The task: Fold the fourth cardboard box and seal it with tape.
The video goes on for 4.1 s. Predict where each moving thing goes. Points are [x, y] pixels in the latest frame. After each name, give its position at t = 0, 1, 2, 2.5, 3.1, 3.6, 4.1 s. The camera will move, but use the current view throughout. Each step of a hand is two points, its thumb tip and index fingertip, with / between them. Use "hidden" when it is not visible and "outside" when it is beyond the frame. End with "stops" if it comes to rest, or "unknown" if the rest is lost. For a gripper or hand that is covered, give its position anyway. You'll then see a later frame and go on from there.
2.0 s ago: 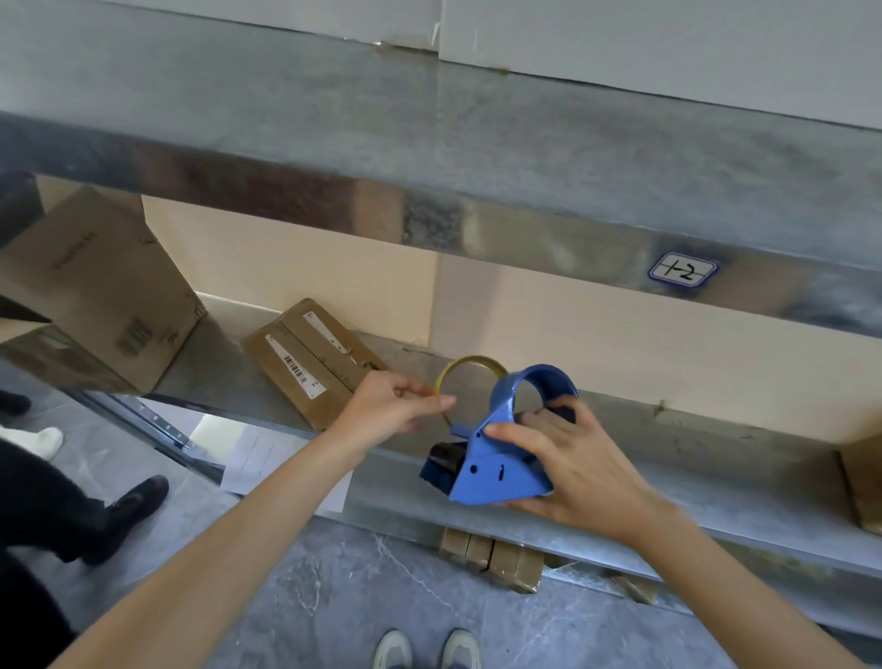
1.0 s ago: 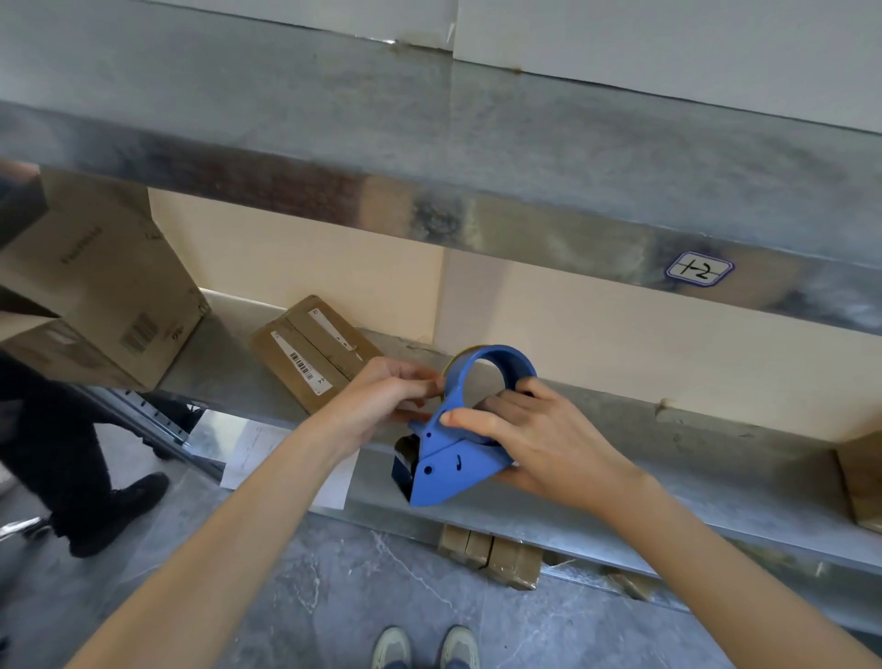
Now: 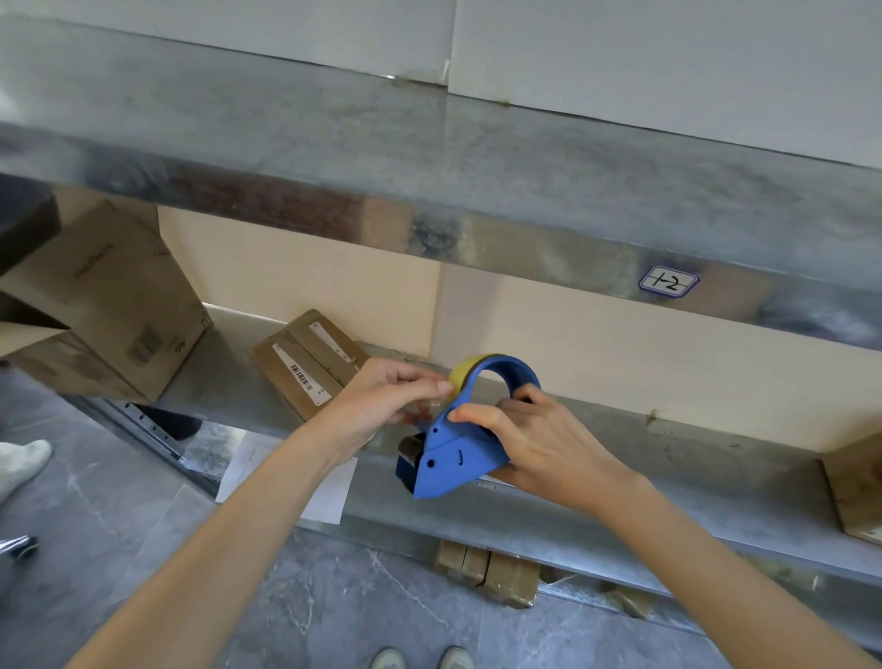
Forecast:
blue tape dispenser with tape roll: [464, 429] [496, 431] [521, 425] [475, 429] [421, 433] [411, 419] [400, 420]
left hand: [450, 385]/[457, 388] [442, 412]/[441, 403] [374, 408]/[374, 411] [340, 447]/[361, 456] [321, 465]/[323, 461] [331, 453]/[323, 451] [322, 455]/[310, 462]
right hand: [484, 459]/[458, 400] [517, 473]/[478, 413] [512, 458]/[498, 389] [471, 457]/[446, 397] [417, 460]/[388, 406] [407, 442]/[378, 391] [396, 443]/[365, 394]

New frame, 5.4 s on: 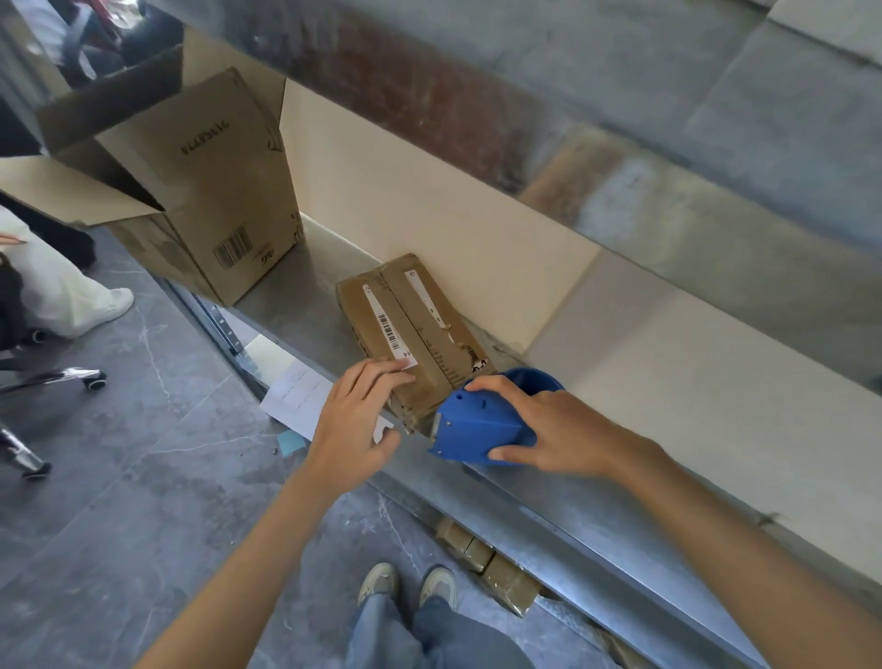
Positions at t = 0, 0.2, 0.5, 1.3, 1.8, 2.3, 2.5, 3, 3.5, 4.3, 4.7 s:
blue tape dispenser with tape roll: [493, 419] [498, 416] [480, 421] [535, 405] [487, 416] [478, 427] [481, 421] [479, 427] [500, 445] [515, 424] [509, 423]
small flat cardboard box with white labels: [411, 335] [414, 335] [403, 333] [398, 337] [382, 338] stops
left hand: [392, 422]/[411, 381] [428, 432]/[422, 374] [411, 421]/[411, 376] [389, 422]/[390, 374] [367, 425]/[376, 365] [385, 413]/[377, 371] [391, 421]/[379, 361] [361, 415]/[369, 361] [357, 410]/[365, 359] [374, 416]/[370, 360] [371, 411]/[369, 360]
right hand: [489, 444]/[469, 381] [487, 446]/[468, 373] [467, 444]/[435, 384] [526, 425]/[509, 368] [478, 440]/[449, 378] [474, 459]/[440, 388] [473, 456]/[445, 384] [464, 450]/[432, 401] [488, 467]/[453, 421] [520, 432]/[471, 417] [498, 452]/[468, 410]

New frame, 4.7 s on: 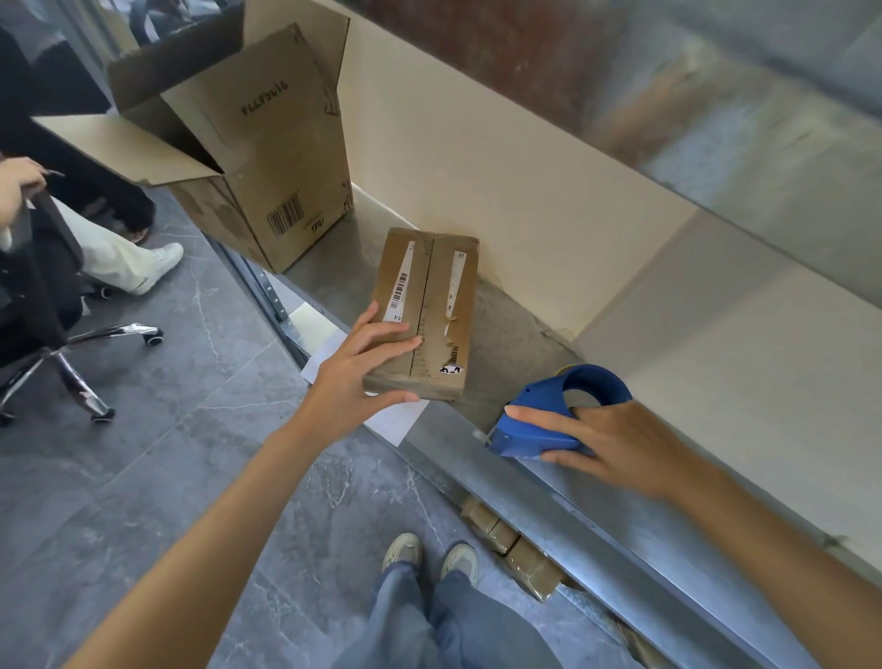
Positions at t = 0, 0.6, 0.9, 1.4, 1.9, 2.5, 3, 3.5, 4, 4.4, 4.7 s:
blue tape dispenser with tape roll: [557, 414] [549, 401] [539, 403] [532, 402] [530, 411] [529, 420] [530, 416] [538, 400] [570, 372] stops
left hand: [414, 389]/[414, 337] [410, 385]/[415, 337] [409, 386]/[414, 338] [412, 382]/[414, 338] [410, 383]/[413, 338] [412, 385]/[418, 337] [410, 382]/[416, 335] [411, 384]/[417, 336] [417, 384]/[421, 333] [414, 386]/[407, 316] [399, 392]/[381, 319]
right hand: [543, 443]/[514, 396] [534, 418]/[510, 365] [520, 410]/[505, 356] [503, 423]/[496, 362] [491, 422]/[495, 363] [497, 408]/[499, 351] [495, 402]/[498, 346] [512, 388]/[529, 334] [550, 379]/[558, 323] [554, 381]/[570, 317] [554, 373]/[579, 308]

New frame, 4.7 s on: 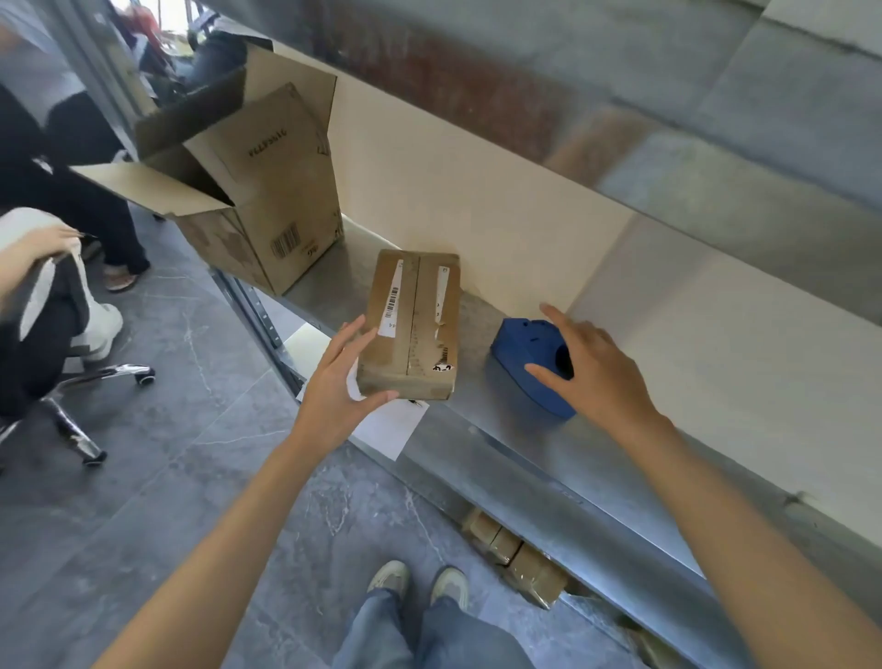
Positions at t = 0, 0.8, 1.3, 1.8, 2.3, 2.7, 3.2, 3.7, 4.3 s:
small flat cardboard box with white labels: [411, 324] [420, 326] [420, 330] [411, 323] [385, 326] [386, 332] [385, 329] [386, 329] [508, 290]
left hand: [395, 389]/[375, 324] [395, 382]/[390, 335] [363, 364]/[370, 322] [378, 375]/[326, 294] [331, 365]/[308, 287] [315, 356]/[302, 294] [326, 357]/[306, 293] [343, 360]/[313, 273] [438, 322]/[427, 208]
right hand: [531, 362]/[548, 304] [410, 384]/[430, 351] [428, 398]/[415, 349] [373, 382]/[376, 346] [440, 338]/[445, 282] [453, 364]/[448, 323] [433, 374]/[441, 332] [405, 374]/[434, 299] [530, 351]/[591, 283]

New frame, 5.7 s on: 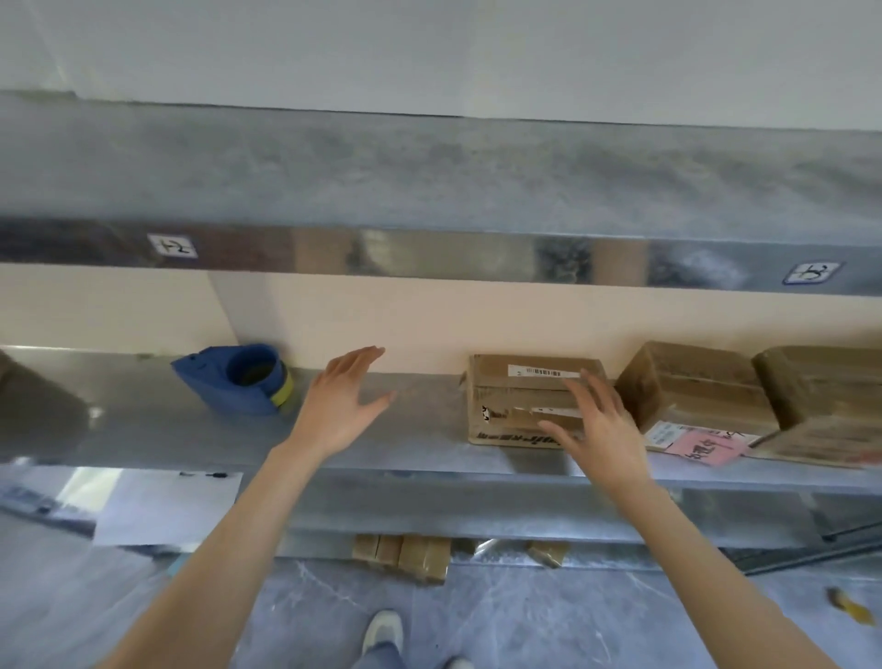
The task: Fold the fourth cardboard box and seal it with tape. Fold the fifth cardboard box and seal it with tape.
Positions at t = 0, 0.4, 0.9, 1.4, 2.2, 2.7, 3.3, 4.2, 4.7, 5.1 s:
tall Procter & Gamble cardboard box: [28, 407] [28, 407] [28, 407] outside outside outside outside outside outside outside
left hand: [394, 391]/[381, 349] [177, 374]/[162, 344] outside outside outside outside outside outside outside outside
right hand: [542, 420]/[565, 383] [324, 360]/[330, 315] outside outside outside outside outside/[25, 330] outside [17, 337]/[47, 279] outside/[11, 264]

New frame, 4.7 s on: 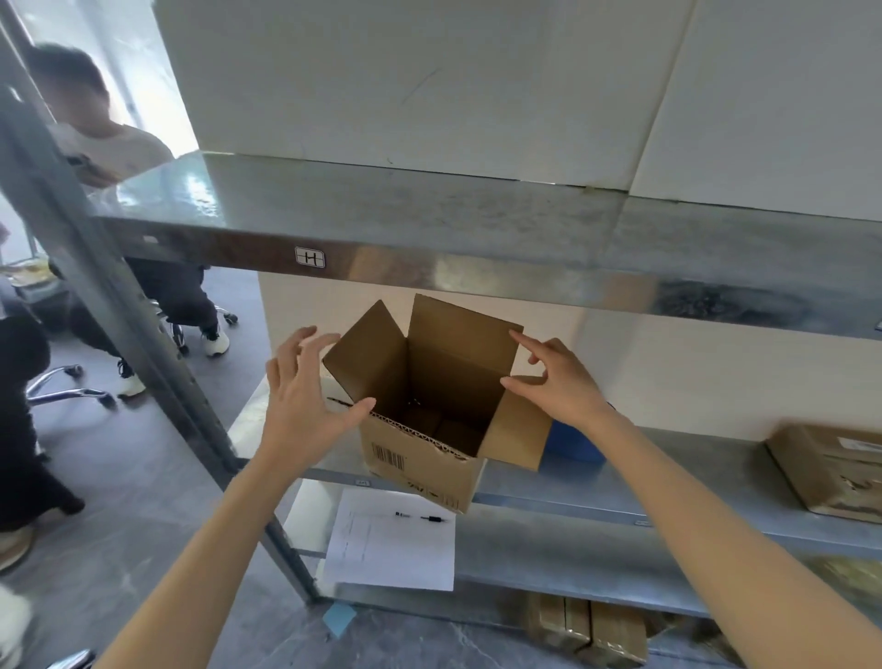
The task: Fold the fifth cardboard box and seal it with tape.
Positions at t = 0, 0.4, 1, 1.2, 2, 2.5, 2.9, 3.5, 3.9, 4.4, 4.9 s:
blue tape dispenser with tape roll: [573, 440] [573, 440] [573, 440] [573, 440] [573, 440] [573, 440] [572, 424] [569, 423] [571, 427] [652, 389] [600, 393]
tall Procter & Gamble cardboard box: [430, 411] [431, 408] [431, 406] [436, 410] [443, 416] [473, 419] [478, 416] [481, 416] [478, 415] [529, 427] [565, 444]
left hand: [374, 398]/[340, 336] [376, 422]/[363, 353] [390, 405]/[391, 369] [406, 395]/[394, 366] [418, 403]/[412, 360] [450, 410]/[447, 385] [456, 409]/[448, 384] [454, 408]/[447, 383] [439, 413]/[446, 383] [504, 422]/[490, 389] [538, 426]/[522, 385]
right hand: [502, 373]/[513, 326] [492, 335]/[496, 312] [480, 367]/[463, 359] [477, 388]/[475, 360] [486, 407]/[485, 370] [531, 378]/[525, 359] [568, 447]/[559, 395] [568, 443]/[550, 388] [579, 445]/[550, 392] [643, 394]/[644, 347] [585, 393]/[568, 350]

